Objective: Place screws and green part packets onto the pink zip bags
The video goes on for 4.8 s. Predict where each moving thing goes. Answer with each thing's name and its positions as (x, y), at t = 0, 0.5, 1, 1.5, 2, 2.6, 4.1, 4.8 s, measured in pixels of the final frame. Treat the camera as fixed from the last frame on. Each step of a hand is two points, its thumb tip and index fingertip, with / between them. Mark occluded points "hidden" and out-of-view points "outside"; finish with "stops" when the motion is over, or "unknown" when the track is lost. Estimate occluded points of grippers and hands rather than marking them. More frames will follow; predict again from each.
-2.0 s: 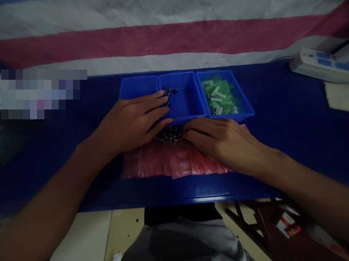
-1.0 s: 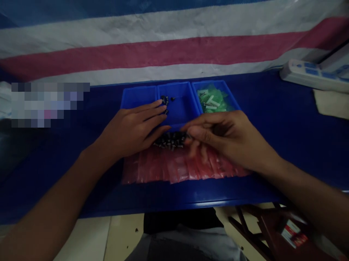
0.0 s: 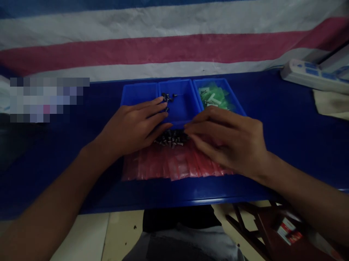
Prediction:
small black screw: hidden (181, 139) (181, 110) stops
left hand: (169, 124)/(171, 117) (168, 124)/(171, 118) (167, 123)/(169, 116) (169, 124)/(169, 115) (169, 125)/(170, 117) (169, 124)/(170, 116) (164, 126)/(171, 126) (170, 123)/(170, 124)
right hand: (193, 132)/(187, 138) (180, 142)/(186, 140) (185, 142)/(172, 140) (182, 147)/(175, 150) (179, 149)/(177, 150) (183, 147)/(174, 144) (192, 139)/(182, 140) (188, 142)/(179, 147)

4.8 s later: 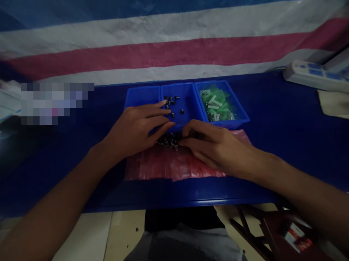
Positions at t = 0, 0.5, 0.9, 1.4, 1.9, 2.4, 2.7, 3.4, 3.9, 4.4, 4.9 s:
right hand: (189, 144)/(180, 148) (189, 123)/(183, 123) (185, 148)/(175, 151) (181, 150)/(176, 152) (179, 143)/(182, 145) (189, 134)/(177, 135) (182, 148)/(178, 149) (183, 148)/(182, 151) (184, 144)/(183, 150) (185, 144)/(176, 153) (193, 125)/(177, 123)

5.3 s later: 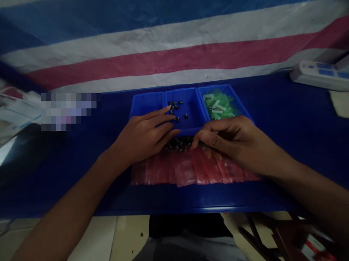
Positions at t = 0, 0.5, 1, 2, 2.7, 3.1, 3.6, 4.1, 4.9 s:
small black screw: (202, 144) (209, 135) (183, 118) (183, 118) (183, 118) (183, 118) hidden hidden hidden
right hand: (192, 131)/(198, 152) (198, 120)/(200, 136) (190, 151)/(177, 149) (193, 145)/(179, 143) (188, 156)/(186, 158) (184, 147)/(194, 154) (205, 117)/(190, 113) (188, 157)/(187, 157) (182, 163)/(196, 165)

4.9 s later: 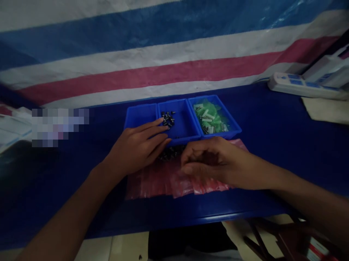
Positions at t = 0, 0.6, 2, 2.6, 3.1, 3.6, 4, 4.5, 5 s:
small black screw: hidden hidden hidden hidden hidden hidden hidden (177, 153) (186, 121)
right hand: (176, 173)/(190, 174) (184, 161)/(174, 157) (185, 158)/(177, 158) (179, 161)/(185, 161) (199, 121)/(194, 117) (182, 161)/(175, 160) (182, 161)/(175, 160) (186, 154)/(176, 156) (196, 127)/(184, 124)

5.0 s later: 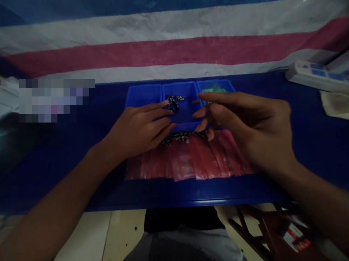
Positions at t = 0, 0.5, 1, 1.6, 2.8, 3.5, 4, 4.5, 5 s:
left hand: (173, 124)/(169, 125) (173, 124)/(171, 125) (174, 123)/(170, 124) (173, 125)/(171, 125) (169, 117)/(171, 116) (169, 122)/(170, 118) (172, 125)/(174, 119) (163, 127)/(175, 121) (168, 127)/(171, 117)
right hand: (206, 109)/(193, 105) (188, 145)/(181, 148) (191, 140)/(181, 144) (187, 145)/(182, 137) (180, 145)/(178, 147) (198, 126)/(184, 124) (191, 144)/(185, 147) (180, 139)/(173, 140) (176, 145)/(169, 149)

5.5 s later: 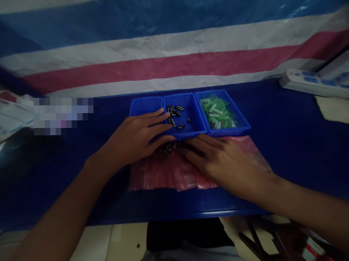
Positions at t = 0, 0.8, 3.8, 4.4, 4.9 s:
left hand: (172, 138)/(175, 127) (172, 135)/(174, 136) unknown
right hand: (195, 152)/(186, 153) (192, 154)/(183, 156) (202, 119)/(196, 124) (184, 155)/(181, 156) (183, 154)/(179, 158)

